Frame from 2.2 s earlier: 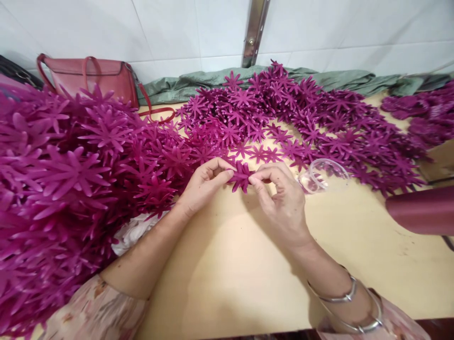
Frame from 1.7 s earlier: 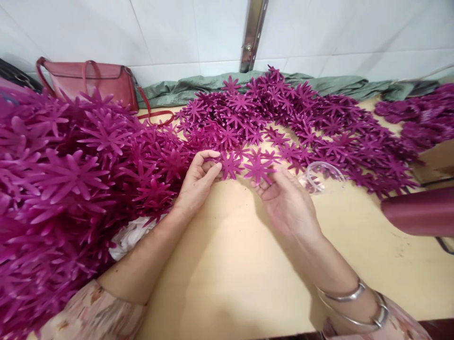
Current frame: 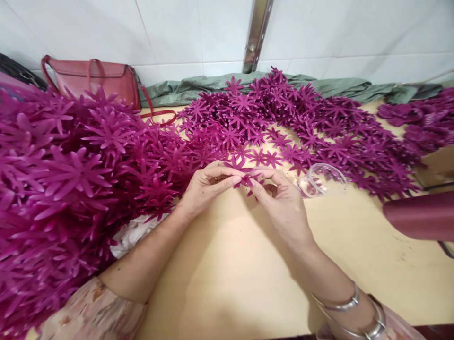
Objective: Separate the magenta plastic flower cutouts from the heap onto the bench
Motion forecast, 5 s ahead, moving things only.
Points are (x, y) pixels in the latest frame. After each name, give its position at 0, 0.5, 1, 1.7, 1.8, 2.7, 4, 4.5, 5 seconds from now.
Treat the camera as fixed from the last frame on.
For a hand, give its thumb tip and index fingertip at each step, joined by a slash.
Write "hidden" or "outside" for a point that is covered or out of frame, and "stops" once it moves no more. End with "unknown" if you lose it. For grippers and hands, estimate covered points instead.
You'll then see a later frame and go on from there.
small stack of magenta flower cutouts: (243, 176) (239, 170) (243, 174) (242, 178) (243, 180) (237, 167) (236, 167) (235, 166) (246, 178)
left hand: (242, 178)/(244, 175) (239, 170)/(242, 167) (248, 188)/(251, 178) (243, 179)/(238, 179) (245, 181)/(240, 182) (232, 168)/(232, 158) (235, 166)/(228, 156) (230, 163)/(233, 157) (244, 179)/(243, 177)
right hand: (250, 179)/(253, 179) (254, 175)/(263, 174) (245, 183)/(258, 184) (242, 185)/(250, 181) (241, 186)/(249, 184) unknown

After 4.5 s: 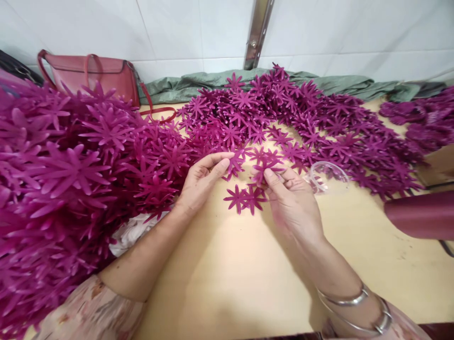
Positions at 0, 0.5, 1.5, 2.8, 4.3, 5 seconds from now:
small stack of magenta flower cutouts: (235, 163) (247, 176) (236, 163) (243, 172) (247, 175) (229, 159)
left hand: (230, 161)/(233, 155) (244, 177)/(243, 175) (233, 165)/(235, 156) (240, 170)/(238, 167) (246, 176)/(244, 164) (224, 158)/(226, 151)
right hand: (263, 168)/(264, 167) (244, 178)/(255, 188) (258, 173)/(267, 176) (244, 179)/(251, 186) (255, 178)/(254, 182) (269, 166)/(269, 167)

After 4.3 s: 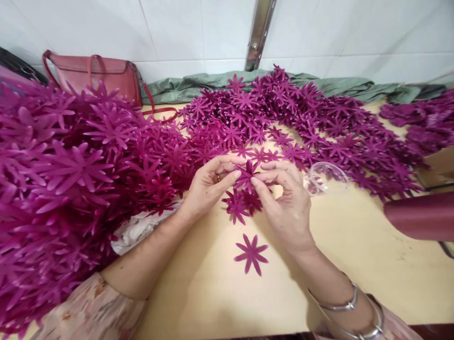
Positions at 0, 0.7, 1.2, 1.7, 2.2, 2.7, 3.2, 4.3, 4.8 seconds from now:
small stack of magenta flower cutouts: (248, 175) (230, 159) (248, 173) (237, 165) (228, 151) (220, 144) (215, 145) (216, 146) (233, 150)
left hand: (246, 175)/(245, 163) (225, 158)/(227, 151) (245, 175)/(244, 166) (233, 164)/(233, 163) (227, 159)/(226, 146) (216, 154)/(216, 141) (208, 152)/(210, 139) (210, 150)/(213, 141) (235, 169)/(231, 148)
right hand: (255, 178)/(255, 182) (269, 165)/(270, 167) (248, 177)/(256, 188) (247, 178)/(259, 169) (261, 173)/(271, 171) (244, 180)/(247, 186) (222, 182)/(225, 173) (248, 164)/(247, 175) (246, 179)/(245, 164)

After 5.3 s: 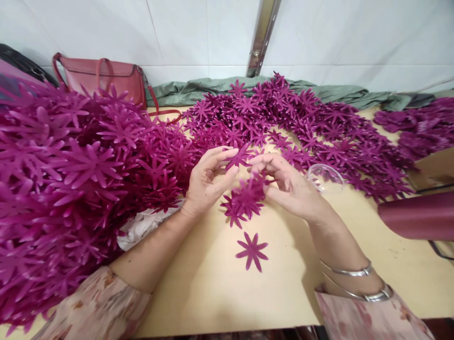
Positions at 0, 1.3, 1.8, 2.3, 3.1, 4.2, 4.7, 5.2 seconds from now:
small stack of magenta flower cutouts: (239, 157) (290, 192) (290, 201) (274, 186) (242, 175) (242, 175) (241, 173) (238, 172)
magenta flower cutout: (233, 210) hidden (191, 210) stops
left hand: (236, 168)/(238, 152) (289, 221)/(305, 193) (289, 233)/(305, 207) (270, 209)/(283, 187) (244, 172)/(233, 170) (239, 172)/(230, 164) (242, 173)/(231, 164) (238, 173)/(225, 161)

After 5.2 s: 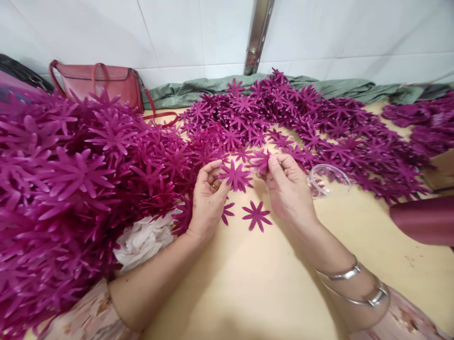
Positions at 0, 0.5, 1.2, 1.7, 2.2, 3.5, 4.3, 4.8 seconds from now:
small stack of magenta flower cutouts: (235, 176) (235, 173) (232, 173) (231, 173) (239, 175) (225, 169) (355, 188) (238, 131)
crumpled white cloth: (145, 241) (145, 241) (145, 241) (145, 241) (145, 241) (145, 241) (135, 252) (130, 249)
left hand: (235, 176)/(221, 164) (232, 176)/(217, 163) (230, 175)/(220, 166) (227, 175)/(217, 165) (231, 174)/(234, 174) (226, 174)/(211, 161) unknown
right hand: (268, 157)/(265, 164) (242, 176)/(244, 167) (285, 148)/(265, 155) (255, 162)/(260, 170) (238, 177)/(237, 181) (258, 173)/(259, 158) (159, 269)/(149, 253) (193, 272)/(192, 263)

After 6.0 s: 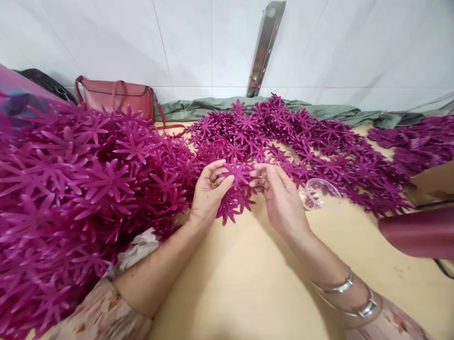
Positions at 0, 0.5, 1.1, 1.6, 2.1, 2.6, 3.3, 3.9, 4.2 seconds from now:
small stack of magenta flower cutouts: (238, 174) (244, 177) (233, 172) (230, 172) (246, 176) (234, 175) (226, 168) (285, 235) (260, 194)
left hand: (236, 177)/(223, 164) (246, 183)/(236, 172) (230, 171)/(221, 166) (231, 171)/(219, 165) (248, 181)/(237, 173) (233, 172)/(224, 169) (222, 170)/(211, 161) (283, 236)/(286, 224) (262, 196)/(256, 188)
right hand: (268, 168)/(255, 168) (250, 180)/(248, 182) (278, 163)/(269, 169) (257, 175)/(258, 179) (250, 183)/(249, 182) (265, 171)/(266, 175) (248, 185)/(245, 170) (311, 195)/(305, 198) (306, 194)/(304, 205)

